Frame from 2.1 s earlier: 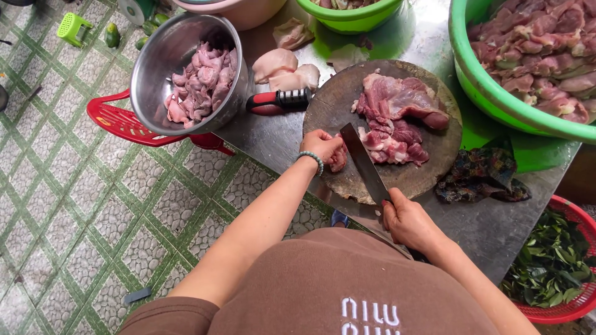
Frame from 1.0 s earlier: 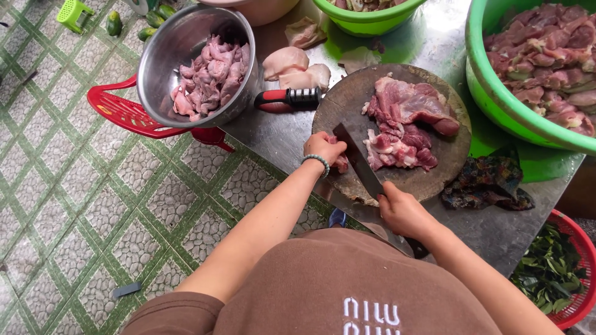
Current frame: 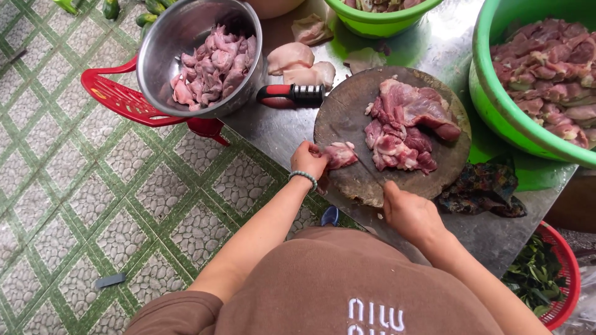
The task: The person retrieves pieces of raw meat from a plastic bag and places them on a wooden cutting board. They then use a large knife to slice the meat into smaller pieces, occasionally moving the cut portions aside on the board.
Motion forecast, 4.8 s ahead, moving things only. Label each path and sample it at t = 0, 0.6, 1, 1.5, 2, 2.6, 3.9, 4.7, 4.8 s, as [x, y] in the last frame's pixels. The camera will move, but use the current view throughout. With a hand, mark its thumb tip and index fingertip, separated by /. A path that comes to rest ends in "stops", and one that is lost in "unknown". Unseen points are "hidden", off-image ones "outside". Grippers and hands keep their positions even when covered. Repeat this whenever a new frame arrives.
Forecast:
large dark knife: [367, 169] [347, 174] [375, 178] [382, 173] [359, 178] [352, 182] [429, 178] outside outside
pile of fatty meat slices: [400, 150] [400, 150] [400, 150] [400, 150] [400, 150] [400, 150] [404, 149] outside outside
left hand: [327, 155]/[319, 152] [340, 162]/[333, 163] [331, 160]/[327, 168] [323, 157]/[318, 151] [324, 161]/[324, 157] [321, 161]/[320, 158] [403, 171]/[392, 124] outside [576, 38]/outside
right hand: [387, 197]/[392, 194] [375, 196]/[374, 189] [407, 210]/[406, 201] [397, 208]/[401, 210] [375, 201]/[375, 207] [370, 208]/[372, 213] [429, 210]/[425, 213] outside outside

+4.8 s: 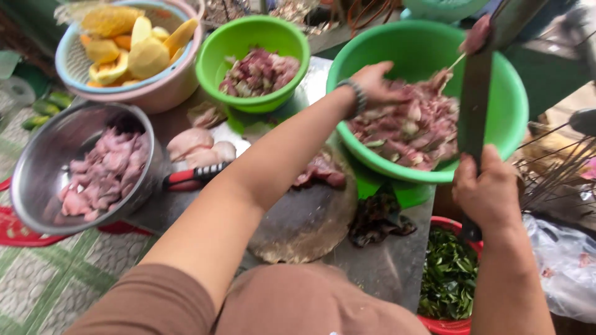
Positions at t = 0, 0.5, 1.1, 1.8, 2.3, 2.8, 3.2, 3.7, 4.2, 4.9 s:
large dark knife: [474, 107] [420, 120] [391, 119] [310, 202] [301, 221] [325, 207] [292, 200] [293, 206] [275, 180] [284, 196]
large chunk of raw meat: [321, 171] [322, 158] [296, 156] [238, 162] [217, 173] [272, 217] [274, 220] stops
thin ragged meat scrap: hidden hidden [285, 185] [293, 191] [314, 164] stops
left hand: [403, 99]/[388, 68] [310, 167]/[299, 138] [293, 157]/[298, 141] [236, 161]/[224, 147] [229, 181]/[217, 166] [275, 218]/[269, 211] [281, 197]/[274, 187] [281, 198]/[276, 187] [282, 199]/[276, 188] [281, 200]/[277, 193]
right hand: [467, 155]/[472, 163] [432, 144]/[434, 147] [390, 161]/[393, 164] [328, 231]/[332, 229] [329, 242]/[333, 242] [338, 235]/[342, 232] [305, 230]/[311, 226] [320, 242]/[315, 223] [301, 215]/[302, 206] [309, 226]/[308, 219]

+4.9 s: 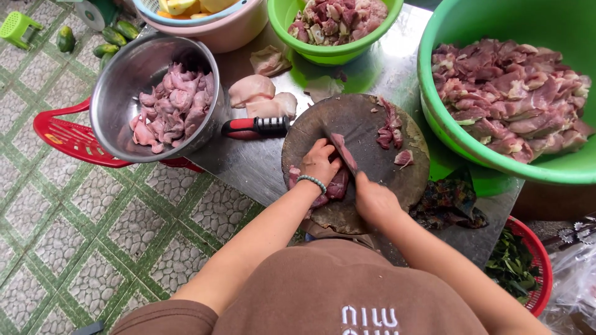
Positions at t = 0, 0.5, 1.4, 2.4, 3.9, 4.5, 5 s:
large dark knife: [342, 155] [362, 176] [358, 176] [359, 174] [359, 188] [319, 132] [362, 186]
large chunk of raw meat: [330, 182] [331, 177] [330, 178] [330, 178] [327, 166] [312, 174] [330, 165]
left hand: [339, 159]/[335, 151] [340, 158]/[334, 149] [337, 159]/[329, 146] [335, 157]/[330, 145] [331, 168]/[330, 160] [333, 176]/[332, 162] [336, 175]/[330, 157]
right hand: [364, 192]/[364, 184] [382, 213]/[385, 206] [378, 210]/[380, 202] [379, 205]/[382, 200] [373, 218]/[377, 213] [344, 171]/[346, 161] [382, 224]/[385, 216]

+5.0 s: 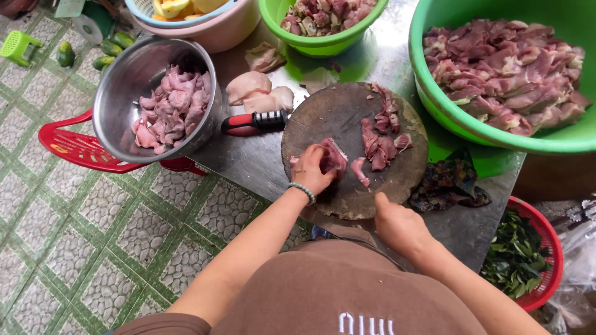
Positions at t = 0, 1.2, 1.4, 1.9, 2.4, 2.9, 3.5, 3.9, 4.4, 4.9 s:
large dark knife: [361, 179] [338, 159] [317, 135] [350, 177] [326, 143] [348, 174] [354, 172] [334, 164] [356, 155] [308, 145]
large chunk of raw meat: [328, 161] [319, 176] [317, 176] [322, 177] [325, 177] [321, 176] [324, 171] [322, 178] [323, 173] [316, 184]
left hand: [335, 170]/[327, 153] [333, 167]/[329, 156] [333, 169]/[329, 158] [333, 167]/[327, 153] [333, 168]/[328, 155] [325, 166]/[324, 158] [325, 167]/[323, 160] [325, 168]/[322, 158] [326, 174]/[322, 160] [325, 179]/[320, 165]
right hand: [384, 215]/[386, 208] [365, 197]/[364, 188] [343, 166]/[344, 157] [378, 216]/[380, 207] [354, 179]/[351, 165] [378, 207]/[378, 200] [377, 204]/[380, 200] [361, 196]/[361, 187] [373, 191]/[377, 186] [336, 178]/[335, 167]

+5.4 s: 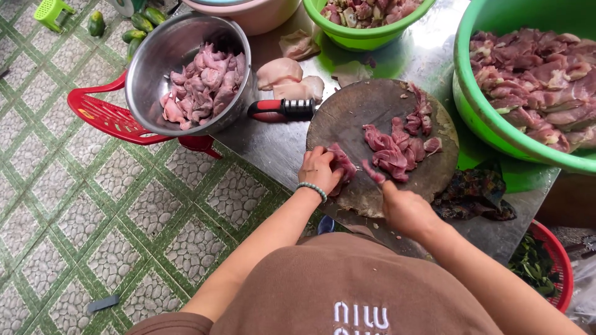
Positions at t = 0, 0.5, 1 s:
large dark knife: [365, 173] [332, 141] [355, 190]
right hand: [388, 203]/[391, 192] [353, 169]/[353, 161] [381, 219]/[383, 211]

